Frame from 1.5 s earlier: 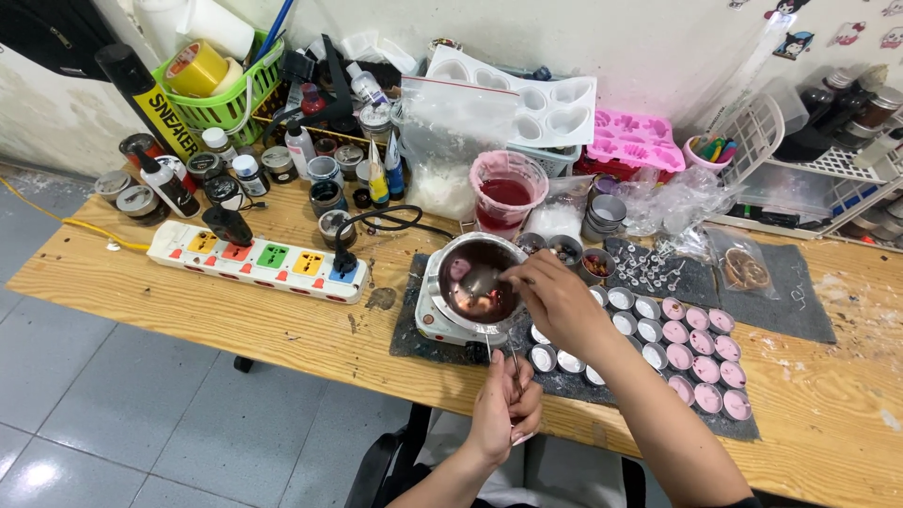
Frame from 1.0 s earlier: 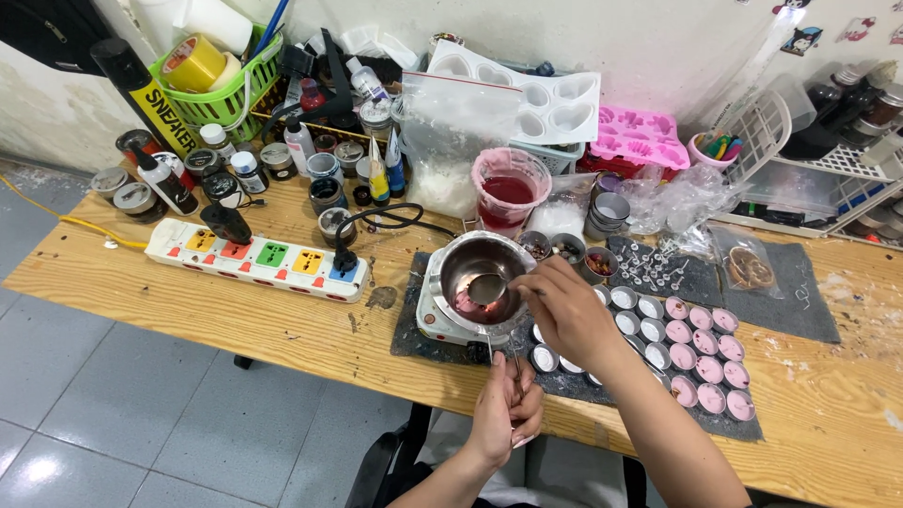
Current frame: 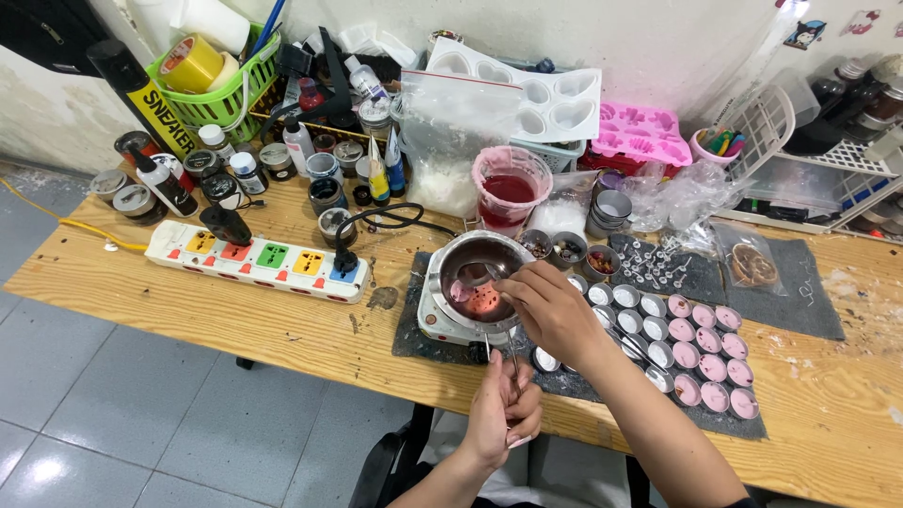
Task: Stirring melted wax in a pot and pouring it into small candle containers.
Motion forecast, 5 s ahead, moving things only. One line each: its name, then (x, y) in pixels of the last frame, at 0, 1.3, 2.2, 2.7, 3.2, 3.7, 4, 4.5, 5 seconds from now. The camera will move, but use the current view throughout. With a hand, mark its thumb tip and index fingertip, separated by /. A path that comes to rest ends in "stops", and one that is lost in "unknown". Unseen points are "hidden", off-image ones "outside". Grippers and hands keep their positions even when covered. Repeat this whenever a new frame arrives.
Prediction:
metal spoon: (499, 279) (528, 297) (525, 291) (526, 286) (539, 264) (539, 268) (549, 273) (567, 280) (585, 268)
left hand: (488, 352)/(522, 383) (492, 356)/(522, 389) (492, 355)/(521, 388) (496, 357)/(519, 384) (516, 367)/(524, 364) (455, 359)/(518, 369) (468, 367)/(466, 363) (502, 366)/(477, 370) (466, 358)/(503, 368)
right hand: (506, 299)/(500, 285) (546, 280)/(538, 285) (543, 305)/(532, 294) (563, 274)/(547, 272) (566, 279)/(561, 265) (579, 278)/(573, 269) (587, 290)/(580, 282) (602, 293)/(595, 286) (635, 285)/(621, 279)

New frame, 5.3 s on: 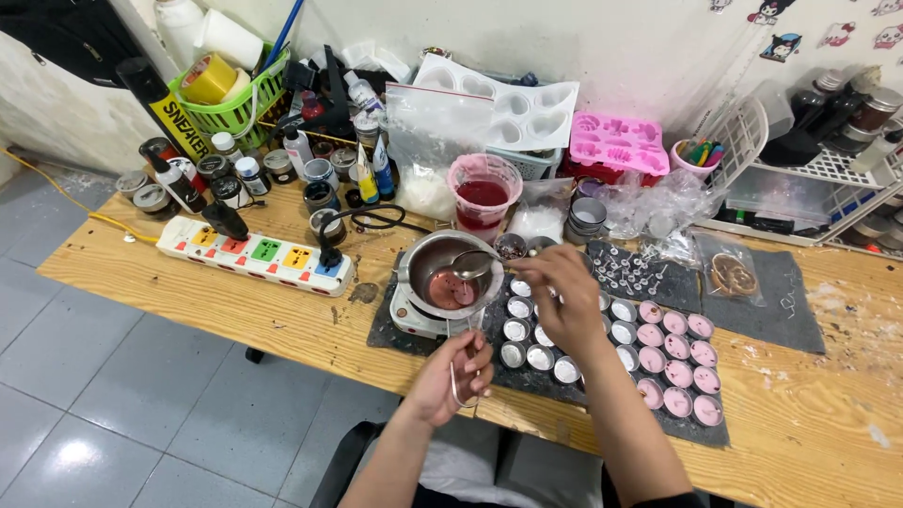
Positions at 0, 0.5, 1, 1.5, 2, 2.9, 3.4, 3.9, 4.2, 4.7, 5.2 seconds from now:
metal spoon: (497, 262) (473, 264) (475, 262) (462, 278) (461, 278) (476, 263) (476, 263) (473, 251) (477, 252) (476, 251) (470, 274)
left hand: (467, 332)/(475, 349) (492, 317)/(501, 339) stops
right hand: (525, 269)/(516, 261) (481, 274)/(481, 264) (487, 272)/(485, 264) (482, 300)/(471, 285) (477, 282)/(475, 276) (493, 267)/(488, 259) (493, 269)/(488, 260) (490, 265)/(484, 256) (494, 260)/(488, 253) (492, 264)/(487, 254) (480, 275)/(481, 269)

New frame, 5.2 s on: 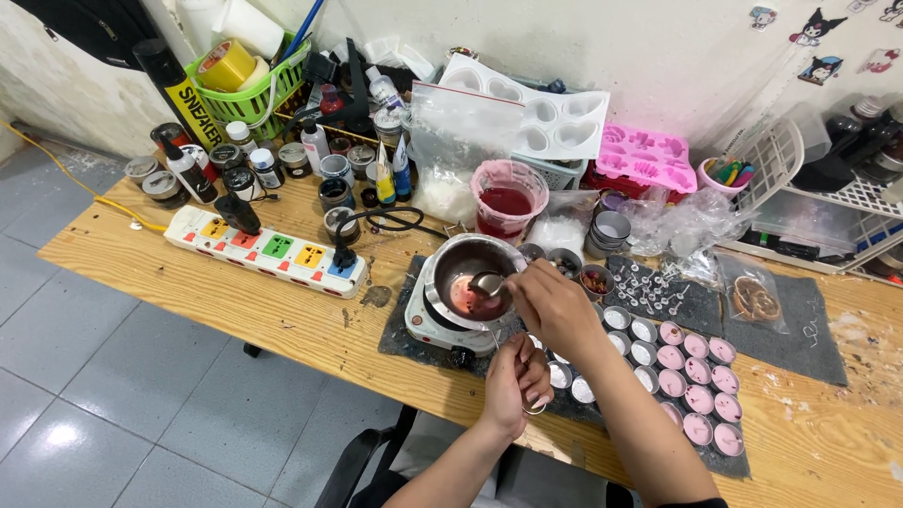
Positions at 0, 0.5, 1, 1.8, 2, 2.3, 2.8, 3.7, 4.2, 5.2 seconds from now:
right hand: (511, 289)/(513, 283) (524, 308)/(513, 293) (521, 308)/(513, 295) (508, 299)/(505, 291) (512, 285)/(510, 274) (518, 294)/(519, 287) (510, 290)/(511, 279) (506, 294)/(505, 283) (503, 294)/(502, 283) (517, 273)/(518, 271)

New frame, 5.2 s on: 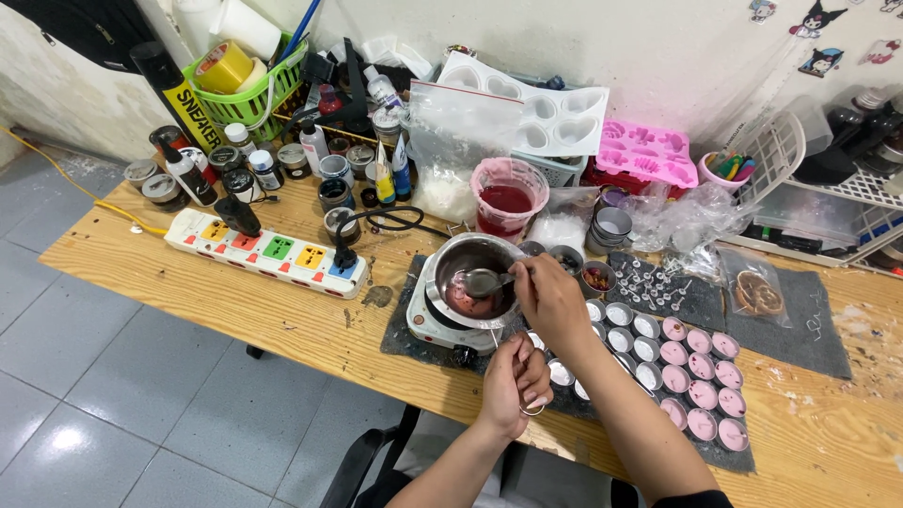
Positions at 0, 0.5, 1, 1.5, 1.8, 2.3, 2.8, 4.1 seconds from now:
metal spoon: (505, 278) (503, 264) (492, 287) (497, 285) (509, 323) (504, 334) stops
metal tweezers: hidden hidden hidden hidden hidden (614, 347) (591, 298) (526, 243)
left hand: (515, 337)/(522, 357) (515, 337)/(522, 357) (512, 334)/(522, 360) (508, 332)/(521, 358) (504, 336)/(529, 353) (512, 346)/(509, 369) stops
right hand: (517, 271)/(518, 268) (512, 279)/(512, 270) (513, 307)/(502, 292) (526, 318)/(506, 299) (544, 383)/(520, 355) (619, 364)/(632, 352) (591, 309)/(592, 293) (535, 248)/(540, 244)

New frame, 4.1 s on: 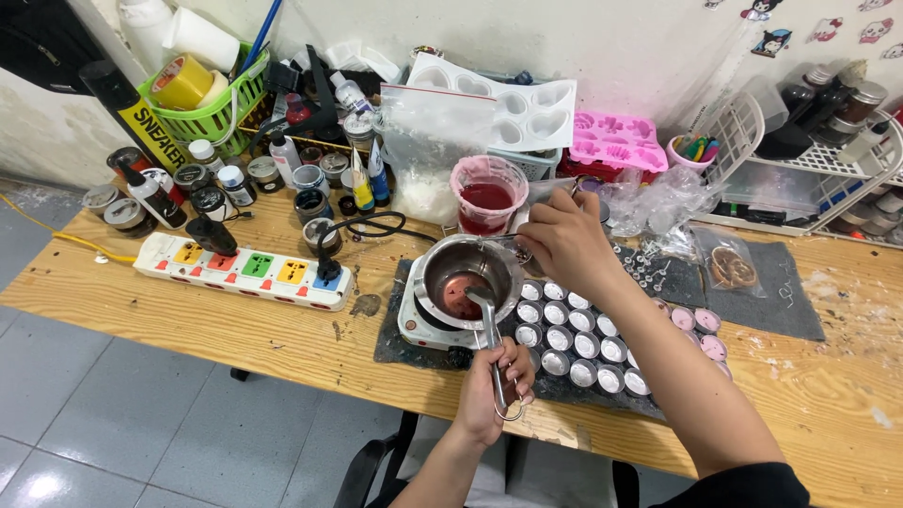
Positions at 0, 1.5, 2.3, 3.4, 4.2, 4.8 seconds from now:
metal tweezers: (511, 238) (566, 265) (724, 269) (728, 280) (716, 267) (522, 246)
pink tealight wax disc: (660, 306) (660, 306) (660, 306) (660, 306) (632, 267) (468, 292)
right hand: (519, 242)/(524, 238) (572, 275)/(575, 266) (702, 286)/(708, 288) (725, 279)/(726, 284) (712, 256)/(717, 250) (515, 246)/(517, 235)

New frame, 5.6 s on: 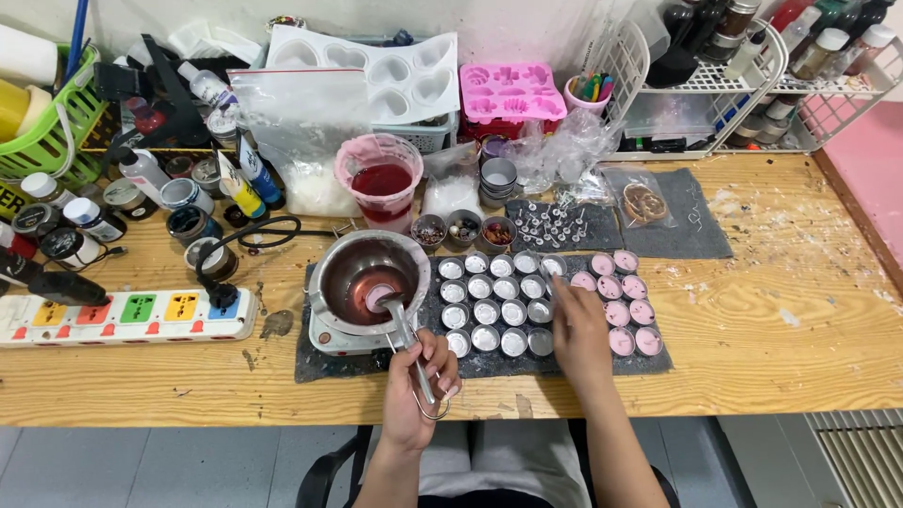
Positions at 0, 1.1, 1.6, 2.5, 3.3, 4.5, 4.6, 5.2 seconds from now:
metal spoon: (405, 339) (404, 330) (394, 340) (410, 287) (409, 257) (383, 277) (382, 282) (391, 279)
metal tweezers: (553, 286) (389, 381) stops
left hand: (416, 345)/(424, 359) (401, 346)/(427, 334) (391, 343)/(426, 334) (402, 345)/(431, 354) (407, 345)/(430, 356) (406, 349)/(422, 357) (407, 350)/(421, 360) (379, 367)/(397, 361)
right hand: (554, 306)/(554, 278) (434, 388)/(408, 381) (442, 378)/(414, 371) (430, 297)/(417, 290) (441, 255)/(427, 254) (415, 298)/(394, 285) (414, 302)/(392, 291) (417, 294)/(395, 285)

